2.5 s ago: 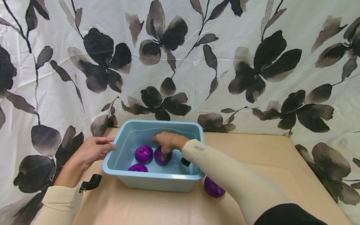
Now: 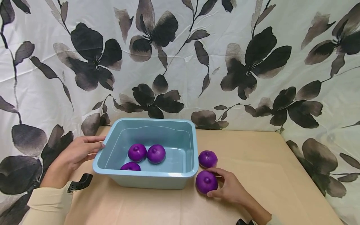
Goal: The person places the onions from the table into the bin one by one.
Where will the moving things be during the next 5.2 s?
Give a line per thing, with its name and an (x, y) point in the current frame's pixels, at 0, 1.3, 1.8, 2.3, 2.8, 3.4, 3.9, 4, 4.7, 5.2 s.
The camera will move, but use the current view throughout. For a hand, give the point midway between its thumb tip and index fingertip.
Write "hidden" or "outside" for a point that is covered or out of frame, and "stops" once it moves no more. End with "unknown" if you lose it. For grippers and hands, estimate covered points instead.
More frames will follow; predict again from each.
purple onion: (206, 182) (209, 175) (193, 165) (173, 158) (155, 152) (144, 154) (147, 164) (147, 165) (153, 169) (155, 168)
right hand: (211, 183) (214, 173) (199, 164) (177, 157) (159, 150) (147, 152) (150, 164) (150, 166) (150, 166) (175, 138)

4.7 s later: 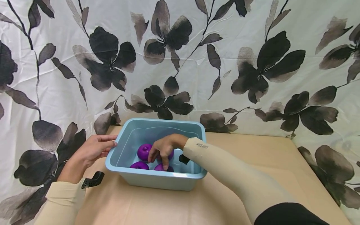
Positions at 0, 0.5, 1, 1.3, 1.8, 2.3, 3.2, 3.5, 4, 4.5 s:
purple onion: (220, 162) (220, 162) (220, 162) (220, 162) (221, 162) (225, 164) (240, 153) (239, 144) (224, 135) (203, 132)
right hand: (160, 166) (186, 138) (225, 149) (223, 157) (218, 162) (221, 163) (227, 154) (222, 146) (209, 134) (195, 129)

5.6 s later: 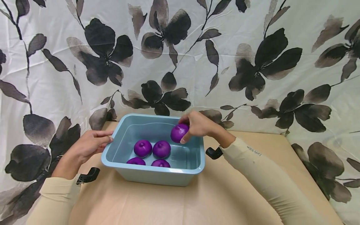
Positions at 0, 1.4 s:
purple onion: (180, 133) (178, 161)
right hand: (183, 133) (182, 162)

